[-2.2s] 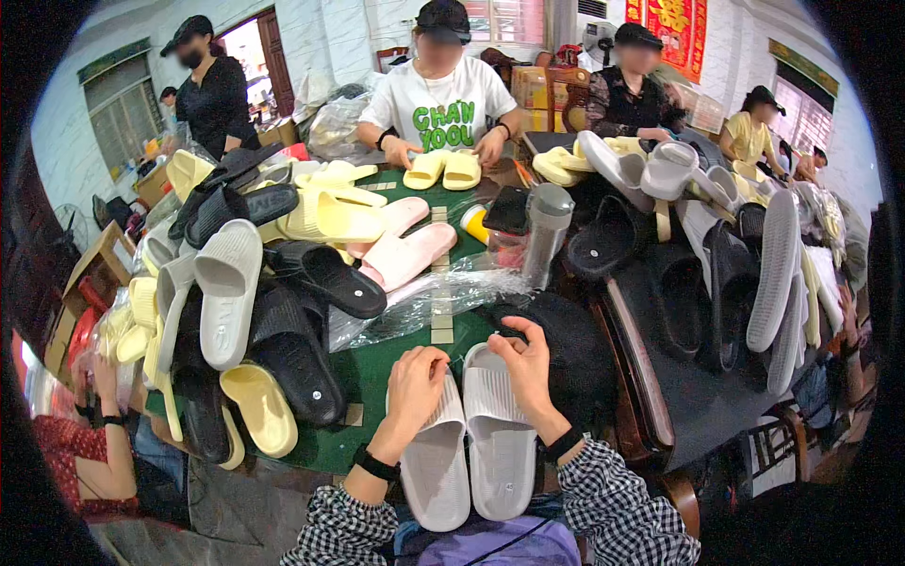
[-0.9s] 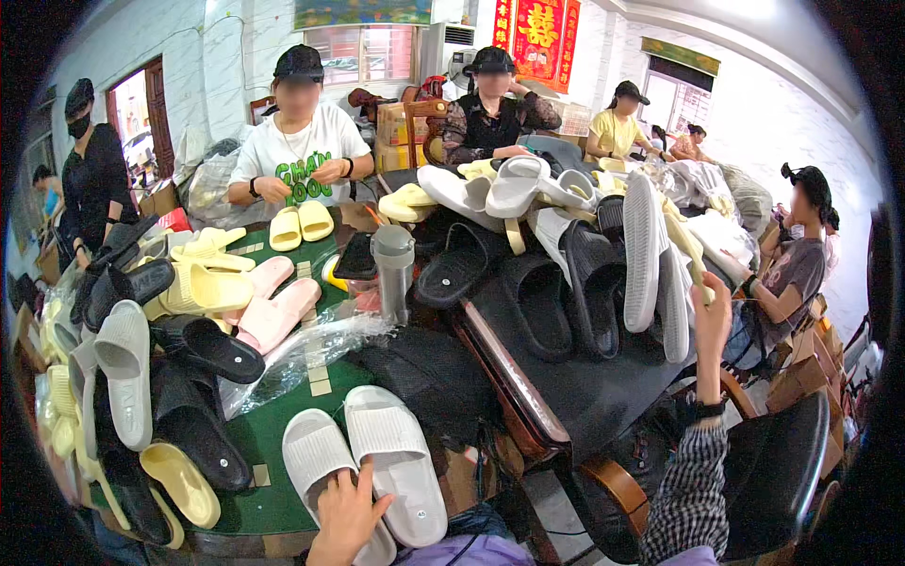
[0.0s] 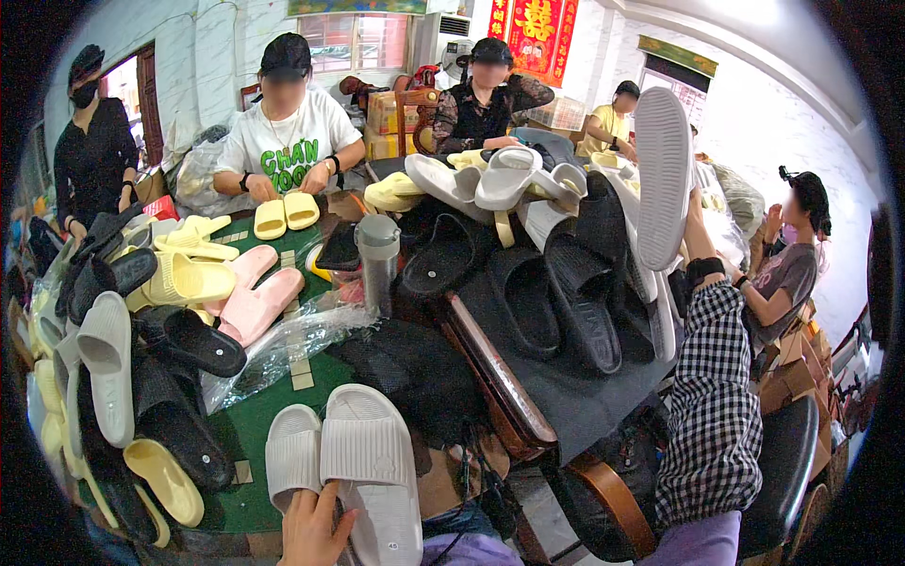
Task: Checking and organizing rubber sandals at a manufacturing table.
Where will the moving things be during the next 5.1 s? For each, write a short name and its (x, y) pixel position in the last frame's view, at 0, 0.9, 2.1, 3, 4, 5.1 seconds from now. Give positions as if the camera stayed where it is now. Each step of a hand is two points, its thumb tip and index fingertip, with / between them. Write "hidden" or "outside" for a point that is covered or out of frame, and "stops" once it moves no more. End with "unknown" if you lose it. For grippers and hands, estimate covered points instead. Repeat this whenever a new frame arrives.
first pair of light gray sandals: (346, 474) (91, 389) hidden hidden hidden hidden
second pair of light gray sandals: (662, 198) (628, 259) (559, 293) (336, 450) (322, 468) (327, 469)
left hand: (352, 514)/(333, 483) (96, 409)/(90, 383) (275, 482)/(275, 463) (291, 496)/(244, 453) (312, 495)/(288, 454) (374, 506)/(351, 455)
right hand: (678, 204)/(674, 191) (630, 235)/(625, 220) (601, 265)/(580, 240) (386, 404)/(382, 362) (360, 414)/(364, 407) (387, 323)/(392, 318)

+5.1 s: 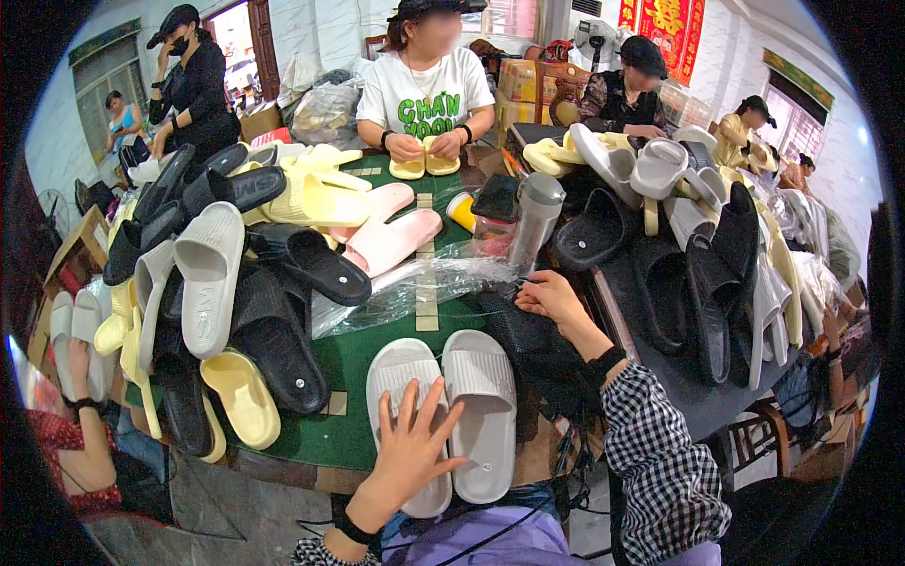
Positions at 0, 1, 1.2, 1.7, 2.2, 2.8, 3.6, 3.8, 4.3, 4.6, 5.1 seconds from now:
first thin clear plastic tie: (515, 287) (489, 385) (493, 432) (520, 468) (459, 434) (448, 391) (451, 335) (448, 334) (448, 330) (415, 317) (443, 325)
left hand: (461, 463)/(459, 407) (464, 430)/(469, 400) (479, 440)/(485, 417) (451, 515)/(444, 504) (442, 481)/(431, 470) (470, 434)/(436, 406) (470, 422)/(443, 415) (469, 416)/(440, 409) (471, 422)/(443, 413) (471, 422)/(443, 412) (470, 432)/(441, 411)
right hand: (522, 283)/(525, 279) (526, 373)/(506, 368) (527, 426)/(505, 405) (588, 413)/(595, 397) (484, 439)/(486, 414) (450, 393)/(464, 403) (483, 364)/(481, 352) (464, 324)/(461, 322) (461, 315)/(460, 312) (436, 318)/(424, 309) (458, 321)/(447, 316)

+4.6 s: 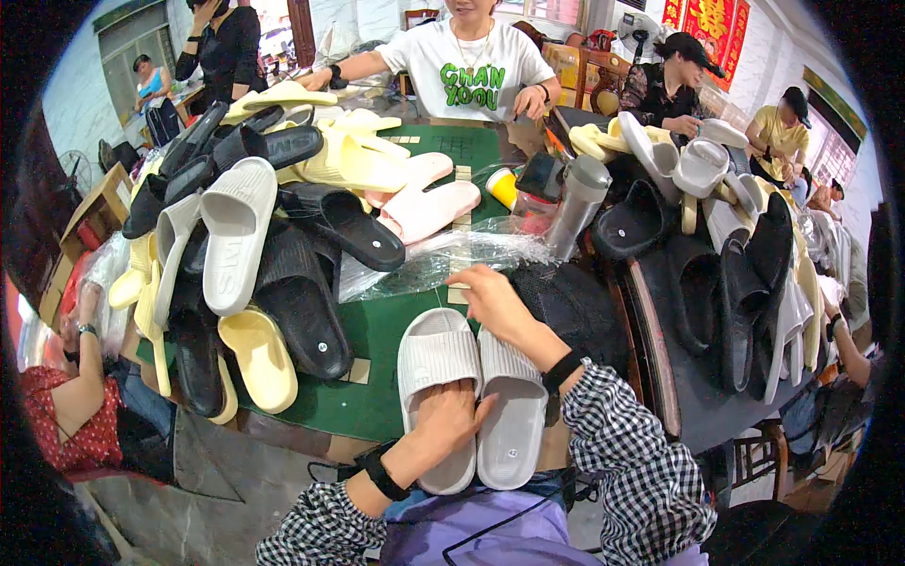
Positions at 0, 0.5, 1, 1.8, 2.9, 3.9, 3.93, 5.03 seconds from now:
first thin clear plastic tie: (447, 289) (475, 300) (477, 317) stops
left hand: (493, 401)/(465, 389) (491, 412)/(465, 387) (465, 334)/(471, 311) (464, 325)/(466, 319) (467, 326)/(466, 319) (467, 328)/(467, 316) stops
right hand: (468, 291)/(457, 282) (491, 296)/(480, 291) (490, 317)/(481, 308) (502, 309)/(497, 304) (494, 319)/(490, 310) (488, 324)/(486, 305) (484, 329)/(481, 308) (482, 324)/(482, 316)

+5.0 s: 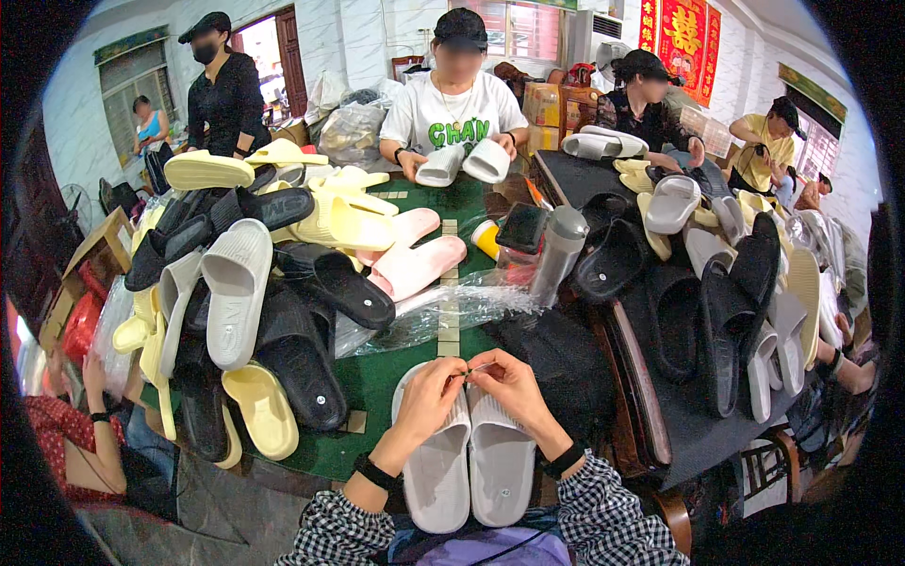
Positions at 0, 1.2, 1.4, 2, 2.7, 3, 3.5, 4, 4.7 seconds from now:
second pair of light gray sandals: (467, 444) (467, 444) (467, 444) (467, 444) (467, 444) (467, 444) (465, 439) (470, 440) (440, 414)
pair of black sandals: (734, 311) (734, 311) (734, 311) (732, 317) (754, 297) (749, 332) (692, 353) (696, 342) (698, 340)
left hand: (461, 377)/(462, 366) (474, 487)/(472, 451) (475, 485)/(471, 450) (475, 486)/(472, 448) (478, 487)/(478, 450) (479, 485)/(477, 449) (479, 485)/(478, 448) (495, 473)/(488, 437) (456, 471)/(451, 443)
right hand: (472, 374)/(471, 366) (748, 410)/(738, 399) (805, 473)/(815, 456) (740, 322)/(748, 295) (771, 291)/(768, 272) (766, 324)/(761, 307) (717, 359)/(705, 328) (721, 368)/(714, 324) (726, 362)/(717, 328)

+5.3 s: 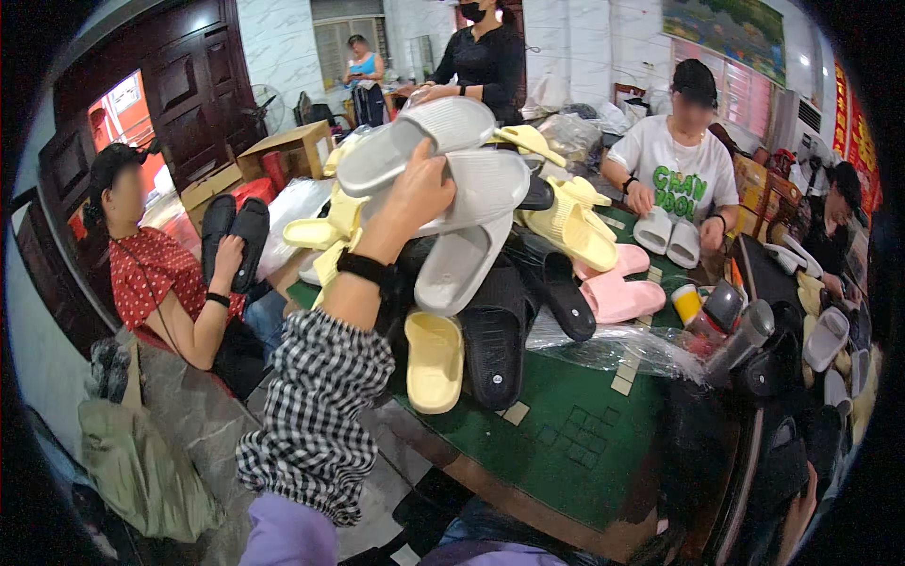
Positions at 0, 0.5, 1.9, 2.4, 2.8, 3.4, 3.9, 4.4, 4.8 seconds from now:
second pair of light gray sandals: (436, 167) (409, 192) stops
pair of black sandals: (792, 467) hidden (610, 460) (626, 460) (635, 472) stops
second thin clear plastic tie: hidden hidden hidden hidden hidden hidden (679, 373) (642, 437) (655, 500)
left hand: (450, 179)/(447, 167) (590, 380)/(615, 349) (533, 452)/(544, 411) (561, 463)/(578, 415) (588, 482)/(620, 443) (591, 491)/(624, 457) (593, 489)/(624, 457) (623, 464)/(642, 436) (608, 508)/(632, 477)

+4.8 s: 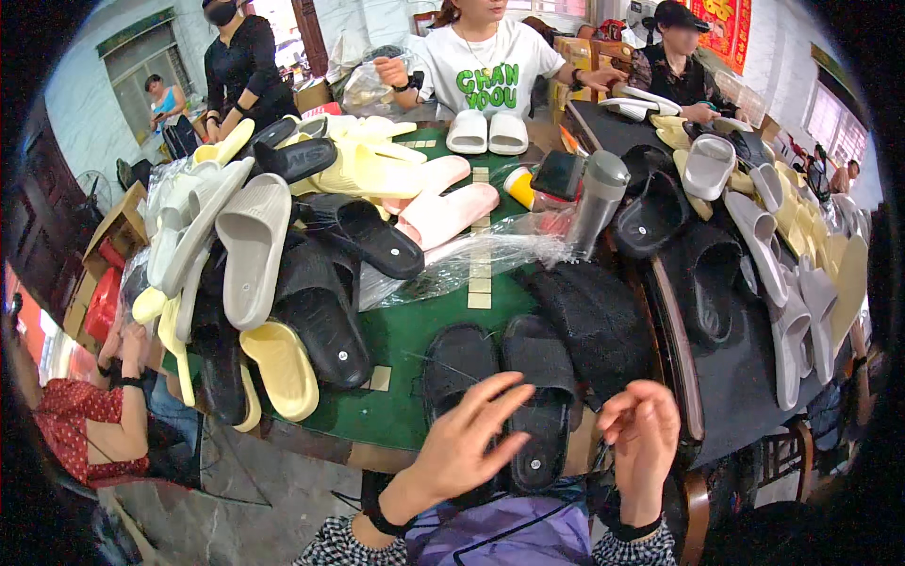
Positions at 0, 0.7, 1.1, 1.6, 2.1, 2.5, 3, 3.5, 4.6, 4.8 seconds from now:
second thin clear plastic tie: (566, 413) (557, 469) (511, 443) (497, 394) (525, 317) (510, 324) (505, 325) (504, 321) (492, 326) (496, 314)
left hand: (521, 437)/(526, 398) (492, 512)/(491, 501) (480, 497)/(475, 486) (484, 432)/(470, 426) (489, 420)/(475, 414) (491, 420)/(475, 416) (508, 417)/(480, 403) (515, 409)/(486, 402) (482, 368)/(473, 361) (490, 321)/(491, 309)
right hand: (650, 404)/(627, 385) (635, 409)/(641, 403) (548, 432)/(548, 420) (516, 435)/(527, 396) (538, 319)/(539, 313) (518, 323)/(524, 319) (523, 321)/(520, 315) (529, 310)/(527, 312) (504, 308)/(502, 307) (505, 314)/(501, 312)

